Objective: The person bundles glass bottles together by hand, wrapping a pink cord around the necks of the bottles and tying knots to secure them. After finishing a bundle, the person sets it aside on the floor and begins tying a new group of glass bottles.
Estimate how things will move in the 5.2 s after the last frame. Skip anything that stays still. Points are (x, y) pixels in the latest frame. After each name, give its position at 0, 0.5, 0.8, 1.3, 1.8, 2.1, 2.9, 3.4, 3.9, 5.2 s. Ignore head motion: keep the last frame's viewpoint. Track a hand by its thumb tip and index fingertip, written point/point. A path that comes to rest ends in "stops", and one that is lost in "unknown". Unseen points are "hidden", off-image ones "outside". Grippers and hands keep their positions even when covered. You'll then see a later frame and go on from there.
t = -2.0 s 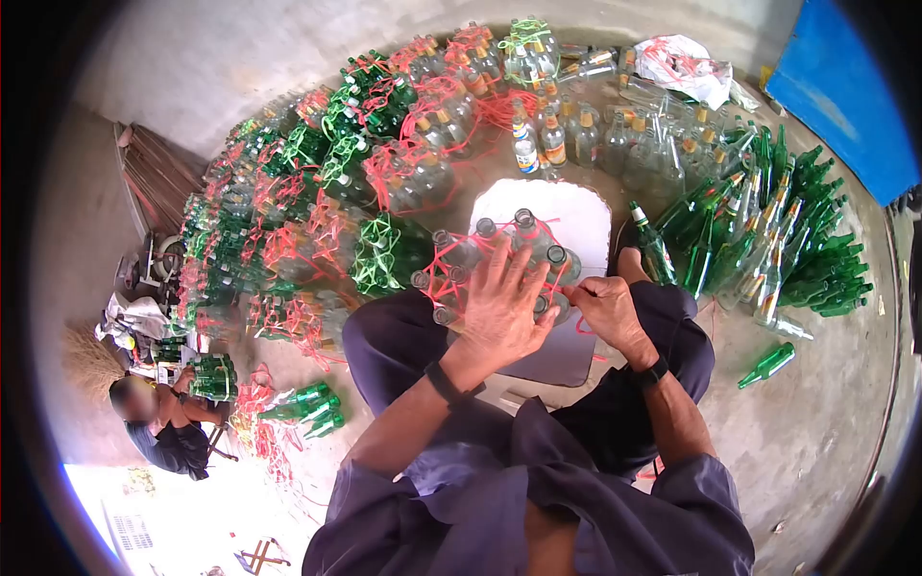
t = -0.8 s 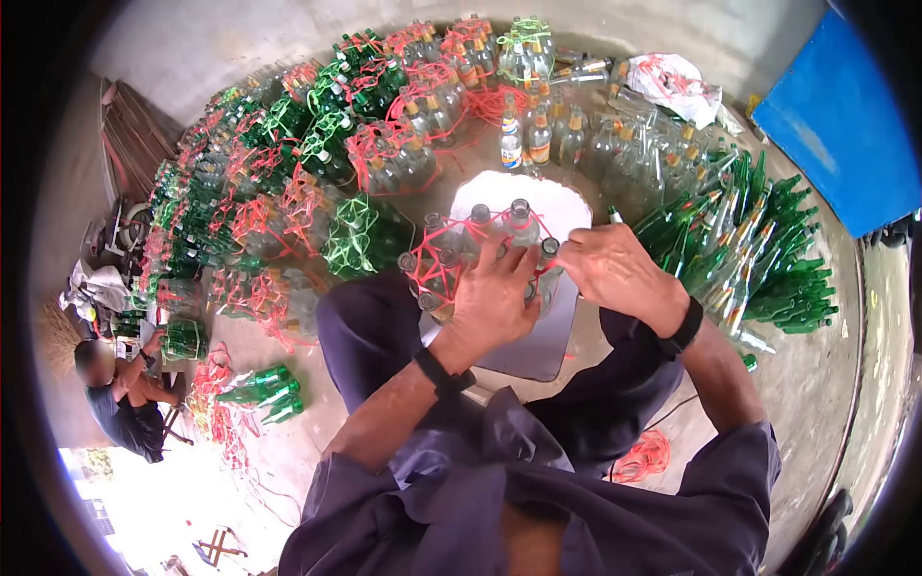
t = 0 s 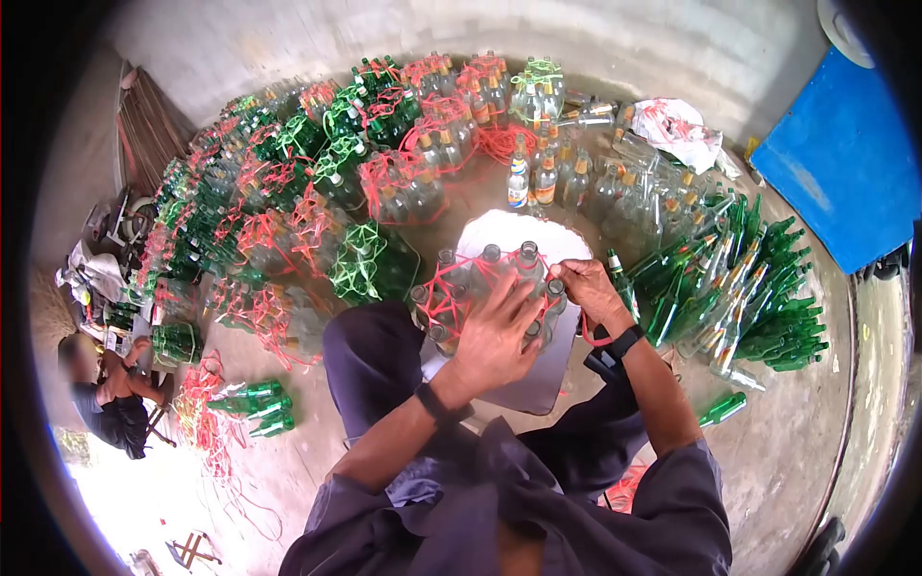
left hand: (534, 340)/(540, 302) (462, 341)/(419, 300) (432, 302)/(428, 253) (434, 288)/(441, 251) (500, 327)/(531, 302) (499, 327)/(537, 305) (488, 314)/(502, 298) (479, 303)/(490, 289) (482, 292)/(495, 279) (477, 302)/(497, 287)
right hand: (550, 268)/(548, 280) (551, 268)/(554, 288) (553, 306)/(556, 325) (541, 338)/(538, 337) (536, 323)/(535, 333) (531, 325)/(537, 334) (536, 326)/(531, 328) (534, 323)/(532, 326) (532, 324)/(523, 323) (537, 323)/(535, 327)

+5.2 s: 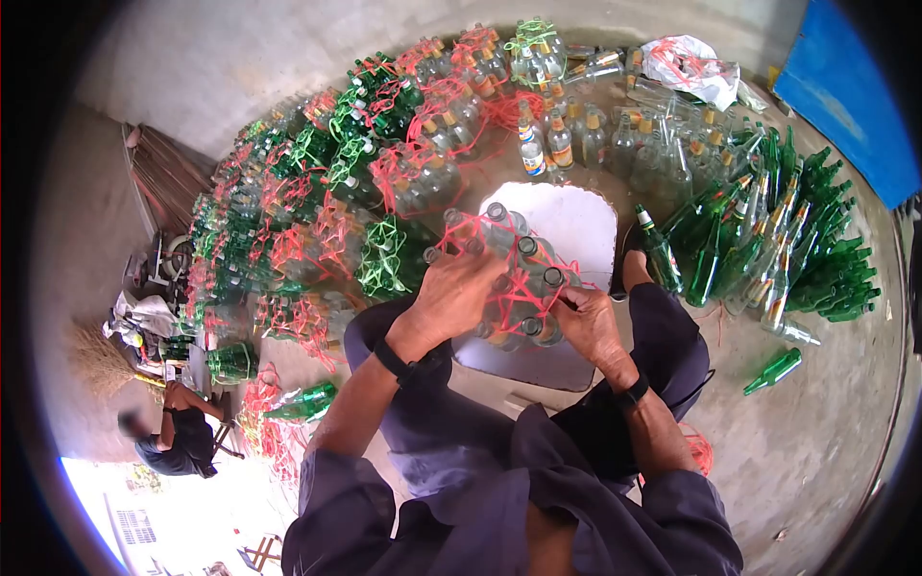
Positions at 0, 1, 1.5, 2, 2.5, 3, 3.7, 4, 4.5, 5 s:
left hand: (481, 286)/(499, 269) (548, 328)/(553, 291) (548, 323)/(554, 286) (545, 324)/(547, 289) (545, 308)/(540, 288) (543, 303)/(536, 280) (534, 324)/(520, 279) (505, 339)/(452, 290) (478, 306)/(462, 241) (442, 300)/(430, 265)
right hand: (549, 300)/(548, 305) (557, 308)/(568, 322) (569, 312)/(580, 322) (579, 291)/(589, 296) (537, 262)/(553, 255) (532, 260)/(543, 261) (541, 254)/(554, 273) (542, 253)/(549, 270) (538, 281)/(537, 294) (533, 294)/(529, 297)

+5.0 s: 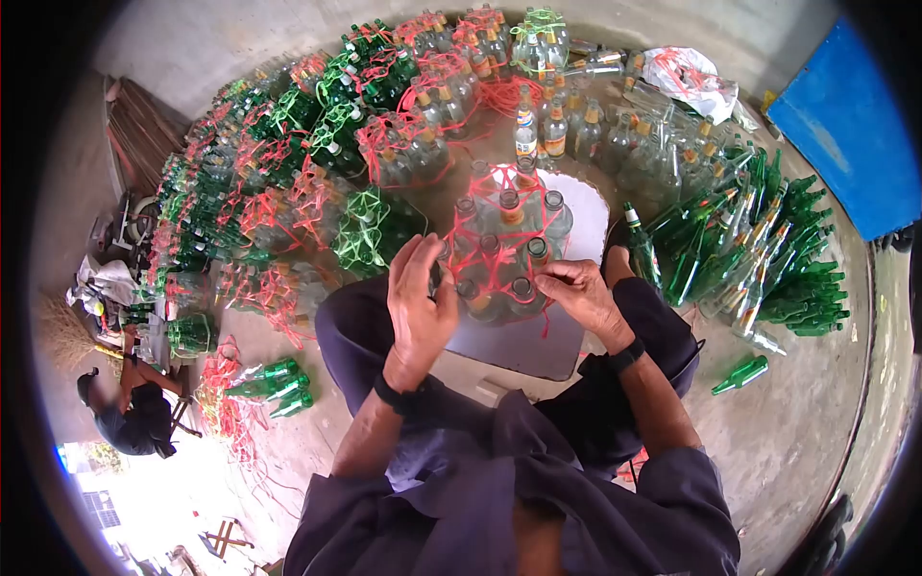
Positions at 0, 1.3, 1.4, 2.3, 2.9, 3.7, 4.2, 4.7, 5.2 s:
bundle of clear glass bottles tied with pink cord: (507, 242) (514, 228) (514, 229) (515, 232) (518, 237) (532, 236) (546, 243) stops
loose tangle of pink cord: (634, 465) (634, 465) (634, 465) (634, 465) (634, 465) (660, 449) (646, 453) (645, 451) (671, 442)
left hand: (443, 278)/(437, 239) (531, 285)/(530, 258) (534, 285)/(534, 257) (532, 270)/(533, 267) stops
right hand: (536, 279)/(530, 282) (548, 258)/(557, 269) (550, 259)/(556, 270) (559, 261)/(557, 270) (664, 241)/(655, 250) (635, 429)/(634, 434) (610, 447)/(614, 434) (606, 422)/(610, 410) (729, 390)/(722, 378)

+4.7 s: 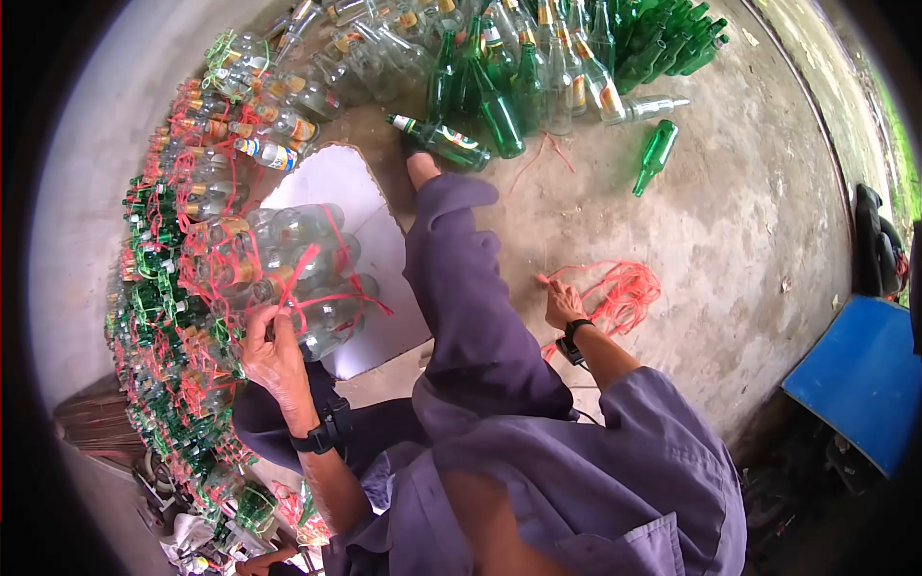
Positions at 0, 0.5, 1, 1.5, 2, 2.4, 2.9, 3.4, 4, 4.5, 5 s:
bundle of clear glass bottles tied with pink cord: (277, 274) (273, 280) (265, 295) (249, 303) (234, 314) (240, 310) (243, 307) (243, 305) (240, 309) (244, 300) (243, 299)
loose tangle of pink cord: (615, 298) (606, 299) (571, 314) (554, 329) stops
left hand: (280, 314)/(278, 310) (277, 313)/(277, 309) (282, 314)/(278, 310) (279, 316)/(275, 313) (274, 316)/(270, 314) (277, 317)/(272, 320) (279, 318)/(268, 319) (282, 321)/(260, 318) stops
right hand: (551, 306)/(548, 290) (629, 199)/(612, 191) (637, 146)/(604, 133) (444, 207)/(447, 174) (291, 319)/(271, 298) (297, 301)/(299, 300) (300, 297)/(301, 296) (298, 302)/(304, 298) (287, 305)/(294, 297) (290, 296)/(299, 288) (291, 294)/(302, 288)

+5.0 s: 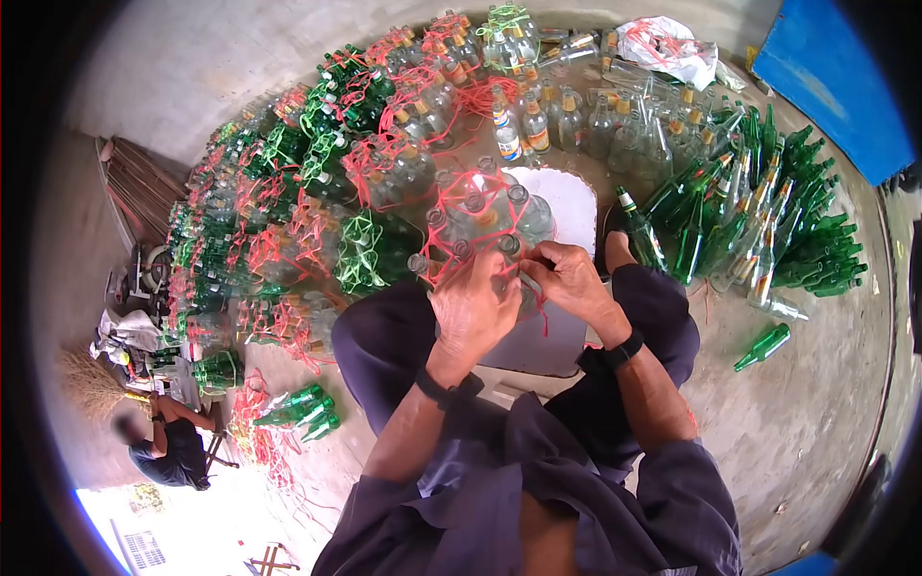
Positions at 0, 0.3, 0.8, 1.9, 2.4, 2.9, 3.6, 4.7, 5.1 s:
left hand: (512, 283)/(502, 261) (511, 283)/(501, 261) (511, 284)/(501, 261) (484, 267)/(493, 265) (486, 269)/(497, 268) (488, 270)/(494, 270) (491, 267)/(500, 271) (486, 268)/(500, 270) (481, 272)/(494, 271)
right hand: (525, 267)/(534, 269) (528, 272)/(529, 278) (526, 268)/(522, 274) (520, 268)/(531, 286) (518, 269)/(531, 287) (519, 272)/(528, 285) (518, 272)/(528, 285) (515, 267)/(521, 284) (516, 267)/(519, 281)

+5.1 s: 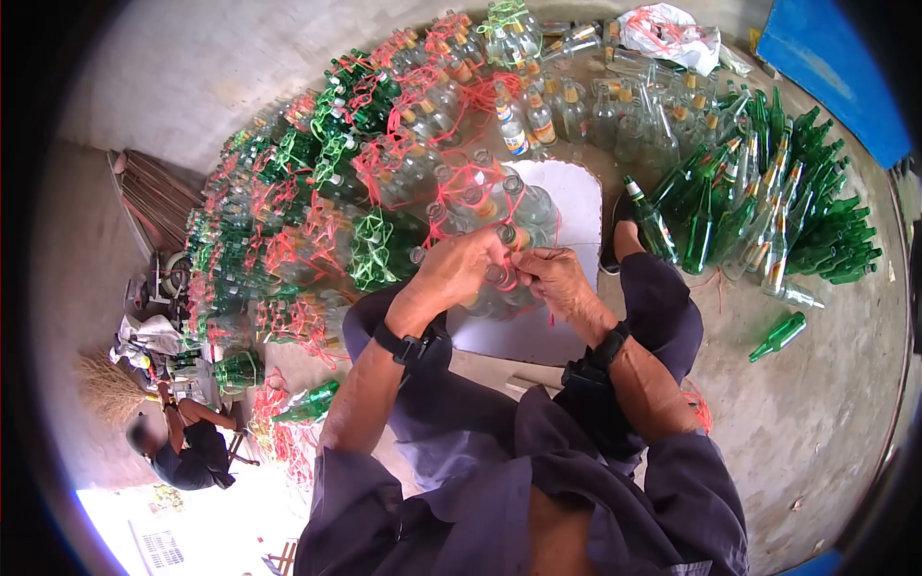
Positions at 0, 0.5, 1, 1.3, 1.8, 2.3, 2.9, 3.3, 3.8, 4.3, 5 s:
right hand: (515, 257)/(519, 270) (516, 257)/(520, 272) (516, 257)/(515, 268) (516, 258)/(516, 269) (515, 259)/(516, 269) (515, 259)/(514, 268) (522, 269)/(514, 267) (528, 261)/(529, 225) (522, 257)/(523, 223) (529, 255)/(525, 223) (495, 262)/(492, 250)

